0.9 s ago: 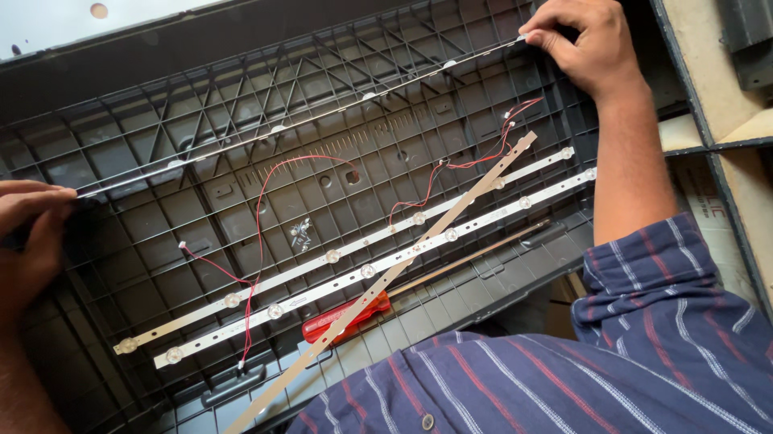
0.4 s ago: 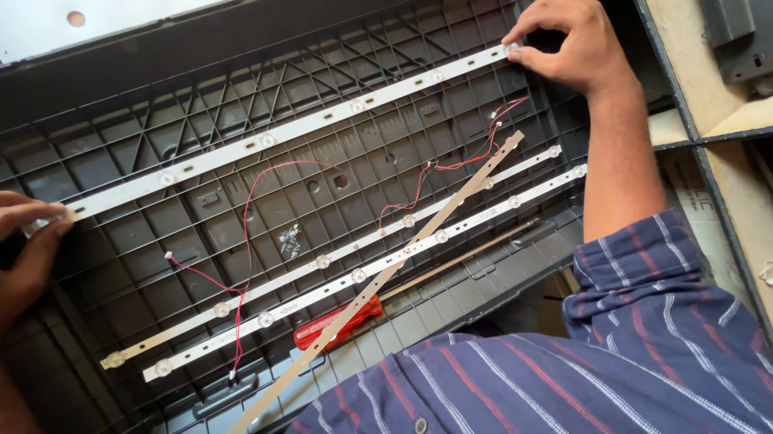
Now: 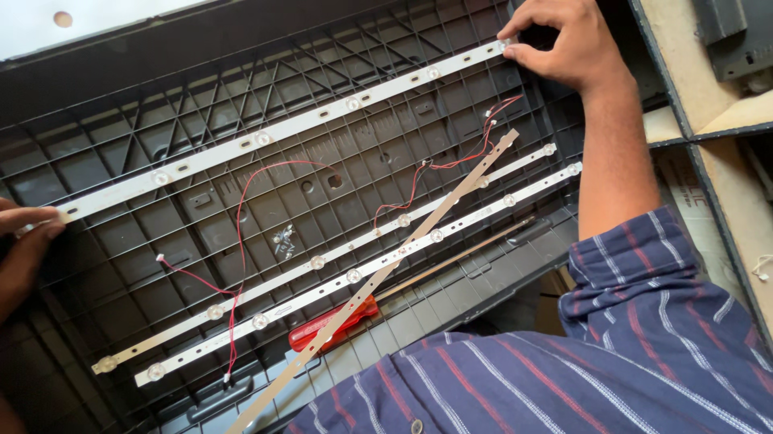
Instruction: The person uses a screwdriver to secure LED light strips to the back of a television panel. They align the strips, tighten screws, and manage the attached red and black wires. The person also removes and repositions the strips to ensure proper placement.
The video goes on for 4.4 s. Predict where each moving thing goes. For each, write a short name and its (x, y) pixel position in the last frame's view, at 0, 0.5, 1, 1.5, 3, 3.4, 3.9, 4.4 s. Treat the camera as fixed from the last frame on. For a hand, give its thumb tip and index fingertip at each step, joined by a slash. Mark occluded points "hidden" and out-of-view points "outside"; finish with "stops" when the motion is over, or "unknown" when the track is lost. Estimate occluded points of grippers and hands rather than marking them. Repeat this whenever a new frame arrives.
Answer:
white LED light strip: (289, 130) (285, 130) (285, 129) (286, 129) (292, 125) (306, 127) stops
left hand: (86, 199)/(95, 183) (64, 177)/(89, 182) (55, 180)/(85, 181) (82, 190)/(96, 179) (46, 217)/(32, 203) (25, 228)/(9, 220) (177, 374)/(173, 355) (308, 293)/(301, 293)
right hand: (512, 51)/(511, 38) (513, 49)/(510, 38) (512, 52)/(510, 38) (515, 51)/(513, 39) (513, 42)/(512, 31) (556, 39)/(553, 20) (459, 311)/(444, 303) (451, 332)/(438, 327)

